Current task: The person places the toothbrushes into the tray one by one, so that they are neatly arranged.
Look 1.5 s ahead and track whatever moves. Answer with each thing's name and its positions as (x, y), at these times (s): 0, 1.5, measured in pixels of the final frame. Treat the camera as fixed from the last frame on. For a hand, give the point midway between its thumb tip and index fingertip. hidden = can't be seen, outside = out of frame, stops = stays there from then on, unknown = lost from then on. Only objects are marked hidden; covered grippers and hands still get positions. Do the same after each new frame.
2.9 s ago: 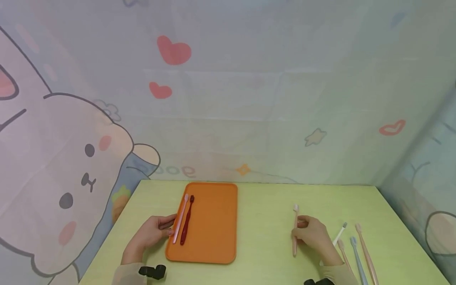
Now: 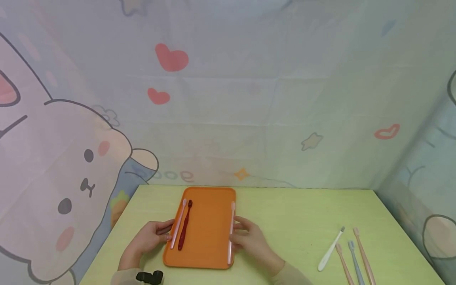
pink toothbrush: (232, 233) (197, 232)
right hand: (230, 221) (198, 220)

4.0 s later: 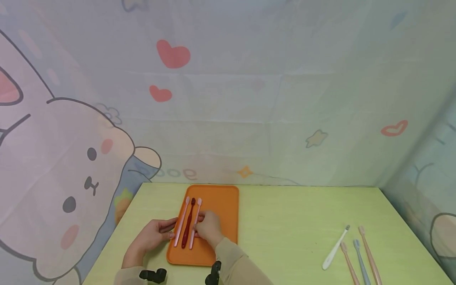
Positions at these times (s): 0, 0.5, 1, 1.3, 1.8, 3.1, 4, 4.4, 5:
right hand: (196, 215) (195, 215) (195, 215) (196, 215) (202, 209) (266, 202) (333, 221) (347, 227) (358, 237)

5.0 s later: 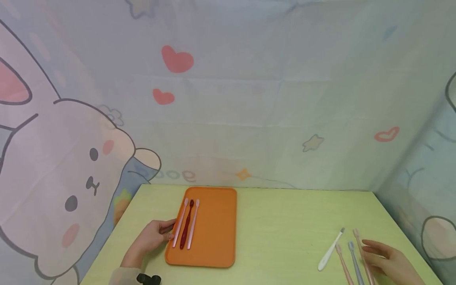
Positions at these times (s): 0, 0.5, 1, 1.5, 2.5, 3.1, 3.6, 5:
pink toothbrush: (364, 259) (364, 259) (366, 259) (368, 259) (368, 256) (366, 256) (368, 255) (361, 243)
right hand: (352, 239) (354, 242) (352, 243) (352, 243) (351, 249) (353, 250) (354, 249) (348, 233)

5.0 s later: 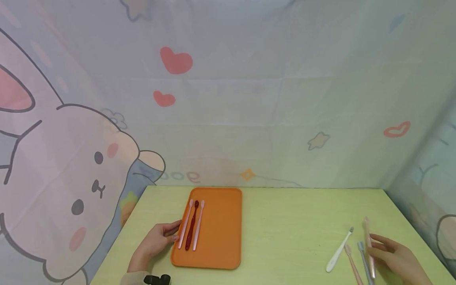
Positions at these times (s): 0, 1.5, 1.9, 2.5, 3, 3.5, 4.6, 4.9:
pink toothbrush: (370, 247) (286, 231) (266, 233) (244, 230) (230, 240) (220, 239) (207, 227) (206, 225)
right hand: (357, 234) (279, 220) (262, 221) (241, 220) (227, 230) (218, 231) (206, 219) (205, 217)

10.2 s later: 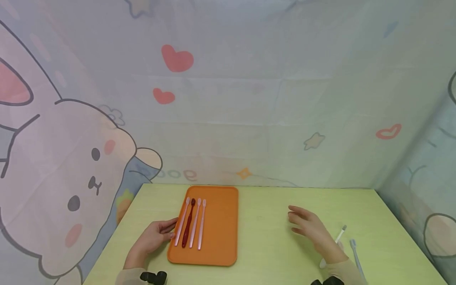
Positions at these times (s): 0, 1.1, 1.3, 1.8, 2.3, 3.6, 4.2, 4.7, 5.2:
light blue toothbrush: (358, 264) (358, 264) (358, 264) (358, 264) (358, 264) (360, 262) (360, 261) (361, 260) (362, 256)
right hand: (284, 207) (326, 220) (332, 222) (346, 238) (352, 254) (349, 259) (351, 259) (353, 258) (350, 251)

